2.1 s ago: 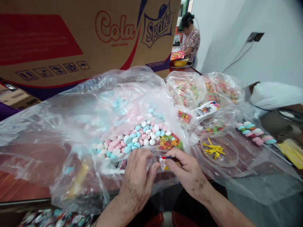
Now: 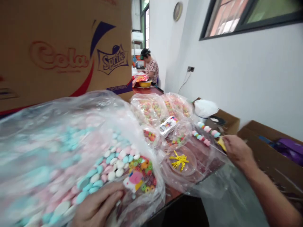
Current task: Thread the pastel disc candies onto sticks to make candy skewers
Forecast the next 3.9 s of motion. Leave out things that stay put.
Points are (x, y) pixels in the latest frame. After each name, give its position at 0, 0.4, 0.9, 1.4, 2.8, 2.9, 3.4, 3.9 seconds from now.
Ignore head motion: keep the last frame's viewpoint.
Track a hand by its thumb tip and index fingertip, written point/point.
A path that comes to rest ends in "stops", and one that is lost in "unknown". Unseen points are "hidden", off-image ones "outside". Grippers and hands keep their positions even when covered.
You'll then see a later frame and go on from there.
clear printed candy wrapper: hidden (119, 204) (116, 207) (117, 207) (122, 208) (121, 208) (119, 204) (119, 213)
pastel candy skewer with blue end: (208, 129) (161, 161) (153, 169) (155, 167) (152, 181) (151, 182) (148, 179) (147, 184)
right hand: (224, 140)/(222, 144) (186, 160)/(180, 156) (179, 162)/(172, 160) (181, 160)/(174, 159) (176, 163)/(171, 165) (175, 164)/(170, 166) (174, 165)/(169, 170) (172, 166)/(167, 169)

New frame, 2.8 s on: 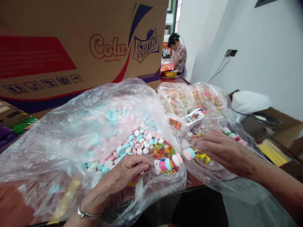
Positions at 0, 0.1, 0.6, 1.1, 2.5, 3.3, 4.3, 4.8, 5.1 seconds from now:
clear printed candy wrapper: (149, 174) (149, 174) (147, 170) (147, 176) (150, 220) (151, 200) (146, 181) (156, 177) (149, 184)
pastel candy skewer with blue end: (177, 160) (176, 161) (173, 158) (173, 161) (169, 181) (159, 188) (157, 178) (159, 174) (156, 177)
left hand: (149, 166)/(149, 172) (149, 166)/(149, 173) (146, 167)/(147, 172) (147, 168)/(147, 174) (183, 195)/(176, 171) (165, 208)/(160, 196) (163, 192)/(159, 177) (173, 191)/(168, 165) (160, 198)/(158, 188)
right hand: (203, 151)/(196, 152) (203, 151)/(196, 153) (200, 153)/(193, 155) (199, 152)/(192, 154) (180, 167)/(182, 174) (180, 169)/(180, 174) (179, 167)/(183, 174) (170, 164)/(172, 169) (174, 158)/(174, 163)

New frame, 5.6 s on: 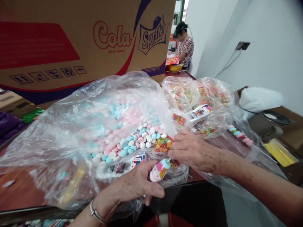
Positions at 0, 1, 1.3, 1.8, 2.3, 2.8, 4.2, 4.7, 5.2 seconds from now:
clear printed candy wrapper: (154, 177) (151, 174) (151, 182) (152, 177) (154, 168) (147, 182) (175, 165) (158, 168) (141, 172)
pastel candy skewer with blue end: (158, 172) (155, 171) (153, 178) (152, 180) (154, 169) (147, 182) (178, 163) (160, 167) (141, 172)
left hand: (169, 196)/(166, 178) (166, 186)/(163, 173) (171, 185)/(169, 173) (158, 149)/(161, 162) (157, 143)/(156, 154) (161, 161)/(163, 164) (167, 171)/(173, 174) unknown
right hand: (172, 158)/(176, 162) (171, 164)/(176, 166) (162, 167)/(161, 168) (163, 152)/(154, 141) (157, 155)/(159, 156) (159, 163)/(154, 157) (189, 157)/(185, 156) (205, 145)/(198, 143) (212, 143)/(205, 142)

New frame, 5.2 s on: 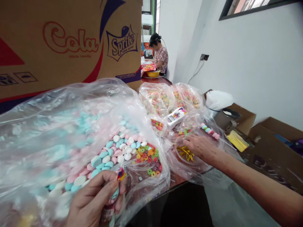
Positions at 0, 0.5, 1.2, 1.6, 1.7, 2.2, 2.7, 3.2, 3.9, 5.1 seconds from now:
clear printed candy wrapper: (113, 198) (105, 201) (126, 211) (123, 210) (124, 208) (126, 201) (125, 205) (129, 214) (98, 200) hidden
pastel candy skewer with blue end: (113, 198) (105, 201) (126, 213) (123, 212) (124, 210) (125, 203) (124, 206) (129, 215) (98, 200) hidden
gold twist tie: hidden hidden (139, 175) (129, 176) (130, 173) (129, 170) (132, 172) hidden hidden hidden
left hand: (122, 177)/(119, 190) (113, 179)/(109, 190) (136, 180)/(134, 190) (133, 175)/(132, 181) (133, 174)/(132, 177) (132, 169)/(130, 177) (141, 178)/(140, 182) (144, 207)/(148, 185) (92, 166)/(116, 180) outside
right hand: (189, 145)/(184, 145) (191, 145)/(188, 146) (139, 172)/(140, 180) (138, 175)/(138, 188) (137, 175)/(139, 188) (141, 171)/(140, 182) (136, 185)/(140, 183) (138, 209)/(141, 202) (120, 179)/(118, 189) (136, 201)/(127, 207)

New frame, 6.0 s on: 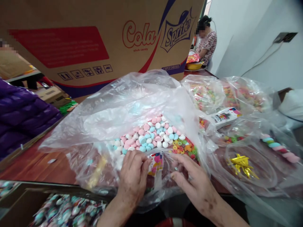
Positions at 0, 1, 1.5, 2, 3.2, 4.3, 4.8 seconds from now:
pastel candy skewer with pink end: (280, 149) (280, 149) (282, 142) (286, 134) (202, 160) (194, 158) (195, 173)
clear printed candy wrapper: (152, 165) (189, 165) (178, 159) (170, 155) (169, 168) (173, 169) (180, 191)
left hand: (146, 160)/(148, 165) (177, 168)/(175, 174) unknown
right hand: (175, 172)/(170, 159) (190, 159)/(198, 174) (289, 149)/(283, 150) outside (250, 165)/(232, 156) (228, 152)/(222, 157) (218, 154)/(219, 164)

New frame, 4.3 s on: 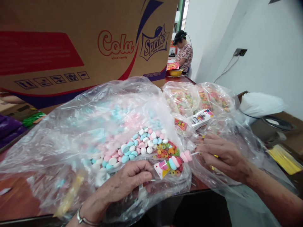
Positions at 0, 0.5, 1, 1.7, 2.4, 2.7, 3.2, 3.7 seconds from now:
pastel candy skewer with pink end: (174, 163) (176, 178) (177, 180) (175, 201) (159, 193) (156, 185) (150, 197) (144, 221)
clear printed candy wrapper: (152, 178) (157, 200) (164, 196) (171, 204) (159, 191) (157, 182) (152, 194) (146, 219)
left hand: (155, 175)/(152, 186) (172, 199)/(172, 200) (184, 199)/(179, 182) (181, 191)/(179, 204) (161, 162)/(165, 174) (160, 158)/(163, 170) (157, 165)/(155, 176) (162, 183)/(171, 196)
right hand: (202, 153)/(198, 157) (194, 155)/(196, 165) (192, 156)/(200, 168) (183, 171)/(191, 181) (171, 167)/(160, 159) (159, 179)/(160, 152) (159, 172)/(161, 172) (164, 179)/(165, 188)

